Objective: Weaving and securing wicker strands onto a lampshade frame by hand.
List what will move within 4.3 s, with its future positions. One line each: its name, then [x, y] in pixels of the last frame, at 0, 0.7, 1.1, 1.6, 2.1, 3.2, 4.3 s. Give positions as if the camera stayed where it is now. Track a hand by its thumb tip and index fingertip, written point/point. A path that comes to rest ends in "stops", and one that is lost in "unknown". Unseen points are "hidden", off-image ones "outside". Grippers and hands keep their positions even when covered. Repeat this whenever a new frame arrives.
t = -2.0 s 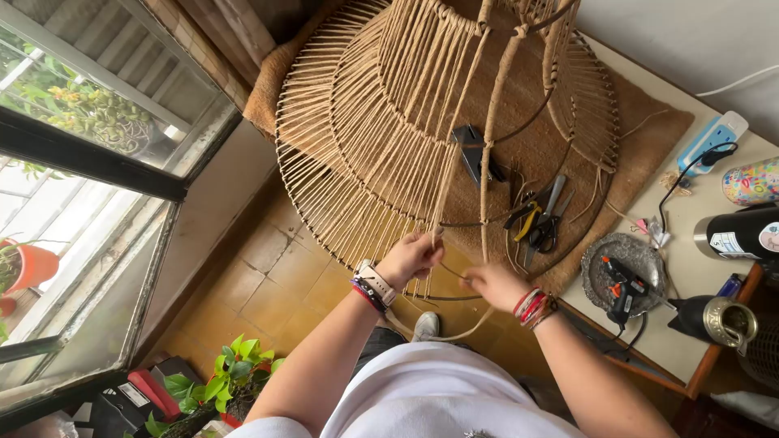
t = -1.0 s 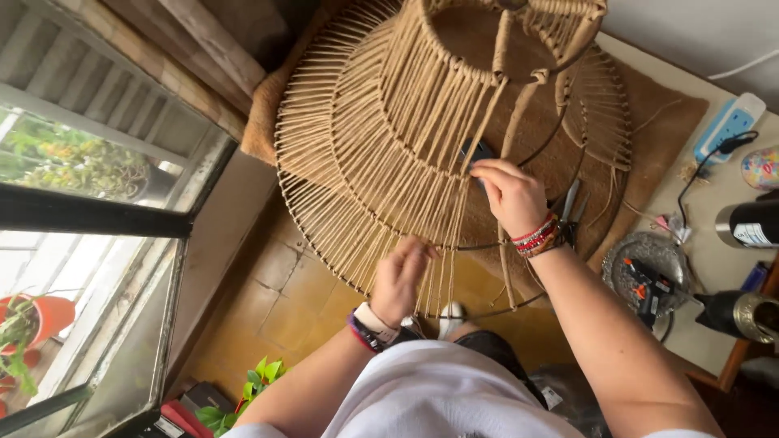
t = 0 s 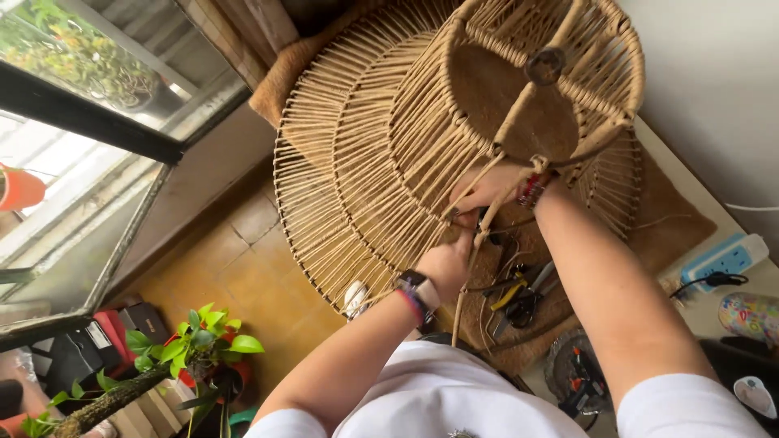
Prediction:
long tan wicker cord: [455, 204] [497, 197] [533, 144] [502, 271] [471, 240] [480, 257] [497, 232]
left hand: [458, 260]/[463, 228] [548, 129]/[544, 108] [540, 129]/[544, 120] [445, 273]/[433, 270] [436, 256]/[451, 259] [434, 276]/[420, 267] [439, 234]/[451, 239]
right hand: [457, 214]/[458, 217] [571, 108]/[542, 123] [584, 154]/[572, 126] [615, 125]/[589, 136] [436, 308]/[442, 315] [482, 294]/[468, 273] [484, 263]/[475, 268]

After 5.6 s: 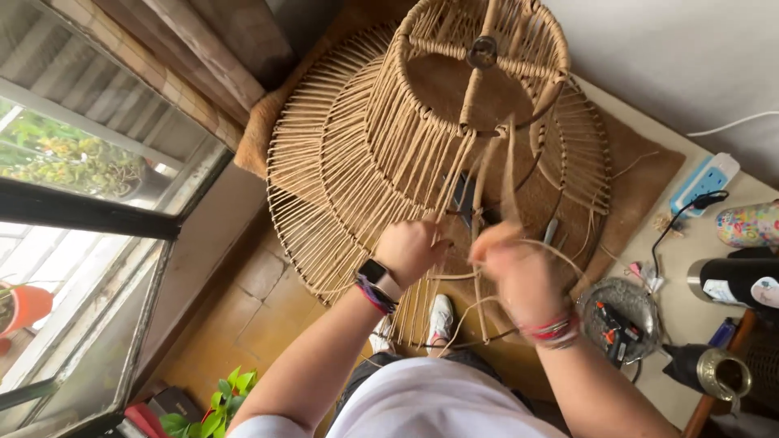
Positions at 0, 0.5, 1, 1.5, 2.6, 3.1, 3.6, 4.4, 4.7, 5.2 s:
long tan wicker cord: [511, 201] [476, 231] [467, 236] [465, 246] [469, 274] [478, 184] [467, 145] [493, 180] [497, 217] [469, 220]
left hand: [449, 248]/[430, 245] [444, 243]/[430, 247] [449, 258]/[452, 266] [455, 256]/[443, 286] [439, 234]/[420, 220] [426, 243]/[443, 192] [477, 192]/[458, 154] [468, 223]/[455, 228] [463, 250]/[452, 251] [445, 244]/[456, 260]
right hand: [468, 264]/[464, 267] [451, 284]/[438, 282] [455, 295]/[457, 303] [457, 296]/[441, 279] [484, 271]/[461, 257] [505, 163]/[497, 155] [480, 95]/[478, 100] [521, 158]/[519, 152] [536, 159]/[500, 167] [444, 279]/[459, 286]

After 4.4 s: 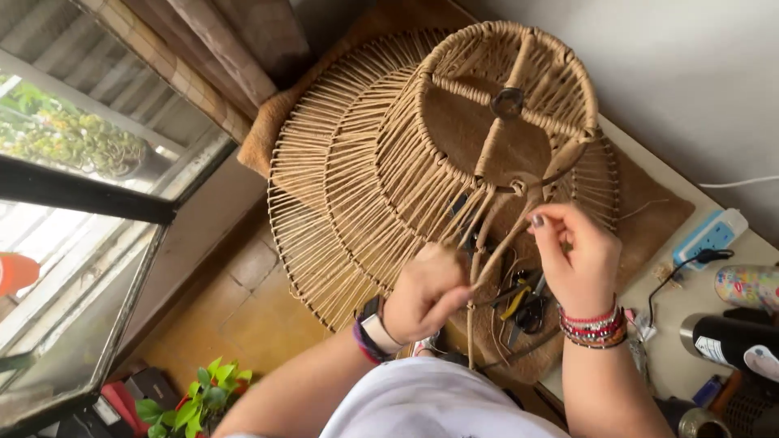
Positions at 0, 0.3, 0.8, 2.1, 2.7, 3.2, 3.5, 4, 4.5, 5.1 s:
long tan wicker cord: [502, 248] [501, 282] [471, 270] [479, 290] [466, 298] [457, 307] [436, 298] [431, 292] [478, 336] [538, 301]
left hand: [471, 296]/[456, 297] [461, 302]/[450, 301] [443, 298]/[453, 315] [446, 310]/[449, 307] [447, 321]/[451, 320] [441, 319]/[449, 337] [439, 331]/[433, 308] [397, 290]/[456, 314] [446, 336]/[447, 342] [443, 332]/[425, 301]
right hand: [533, 225]/[532, 217] [550, 241]/[511, 239] [438, 323]/[452, 330] [458, 346]/[460, 341] [464, 327]/[458, 306] [457, 369]/[461, 368] [486, 346]/[461, 340] [500, 262]/[456, 221] [438, 362]/[425, 340] [469, 353]/[456, 336]

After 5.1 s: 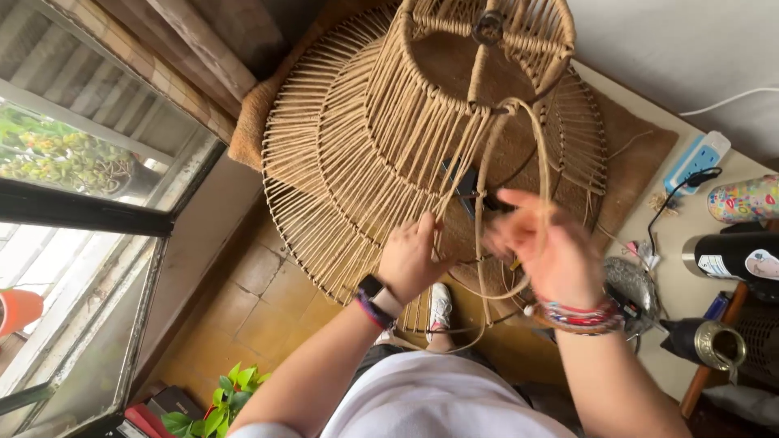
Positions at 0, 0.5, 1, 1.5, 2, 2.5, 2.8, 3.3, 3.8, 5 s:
long tan wicker cord: [543, 207] [551, 220] [508, 286] [453, 266] [443, 181] [437, 224] [441, 227] [463, 229] [434, 222] [433, 227]
left hand: [457, 261]/[436, 235] [455, 252]/[435, 236] [458, 248]/[440, 230] [455, 217]/[465, 233] [449, 208]/[465, 219] [452, 216]/[466, 224] [451, 234]/[453, 243] [465, 247]/[467, 249] [449, 217]/[463, 240] [414, 233]/[410, 202]
right hand: [486, 263]/[472, 252] [510, 263]/[487, 242] [492, 271]/[477, 263] [485, 272]/[479, 274] [453, 195]/[458, 191] [451, 195]/[460, 191] [458, 209]/[461, 192] [462, 217]/[469, 217] [448, 204]/[461, 194] [463, 219]/[453, 216]

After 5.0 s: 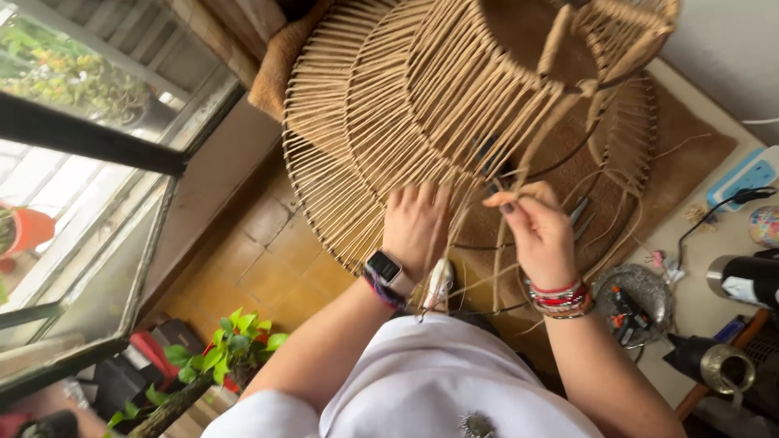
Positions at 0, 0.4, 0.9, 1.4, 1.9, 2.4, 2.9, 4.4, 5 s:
long tan wicker cord: [469, 209] [531, 192] [579, 184] [495, 261] [480, 291] [493, 297] [540, 271] [504, 277] [500, 290]
left hand: [446, 212]/[447, 178] [461, 247]/[478, 231] [478, 203]/[493, 210] [471, 256]/[457, 268] [471, 266]/[465, 289] [475, 275]/[478, 292] [475, 279]/[475, 278] [486, 290]/[466, 295] [484, 294]/[475, 304]
right hand: [506, 206]/[495, 201] [507, 206]/[497, 201] [604, 290]/[589, 291] [483, 289]/[472, 275] [470, 321]/[467, 329] [489, 324]/[484, 331] [496, 304]/[493, 303] [531, 271]/[517, 259] [491, 270]/[481, 262]

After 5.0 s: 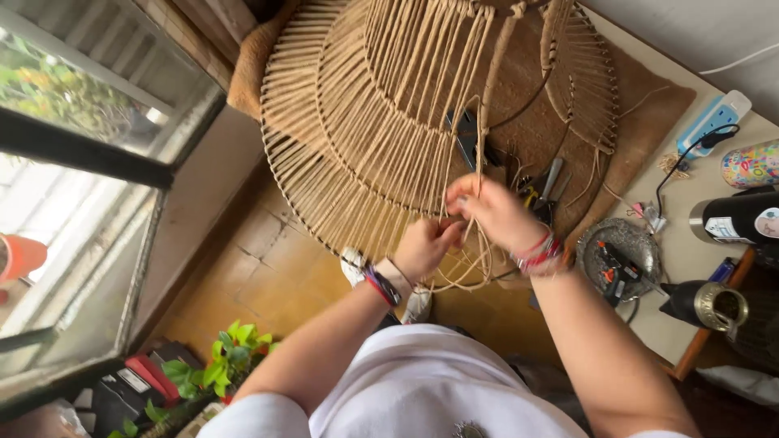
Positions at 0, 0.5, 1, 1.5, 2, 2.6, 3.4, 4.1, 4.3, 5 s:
long tan wicker cord: [472, 225] [473, 229] [468, 226] [469, 204] [476, 198] [463, 209] [453, 217] [461, 258] [459, 277] [464, 266]
left hand: [460, 234]/[453, 249] [455, 238]/[433, 251] [453, 231]/[445, 248] [442, 220]/[444, 238] [443, 221]/[445, 244] [453, 222]/[446, 245] [448, 233]/[453, 241] [436, 231]/[438, 238] [440, 223]/[447, 229] [437, 225]/[445, 222]
right hand: [459, 200]/[449, 196] [498, 195]/[485, 183] [495, 181]/[478, 185] [482, 230]/[476, 226] [492, 256]/[475, 250] [461, 162]/[449, 172] [472, 194]/[459, 179] [475, 279]/[479, 280] [477, 311]/[482, 314] [460, 214]/[454, 203]

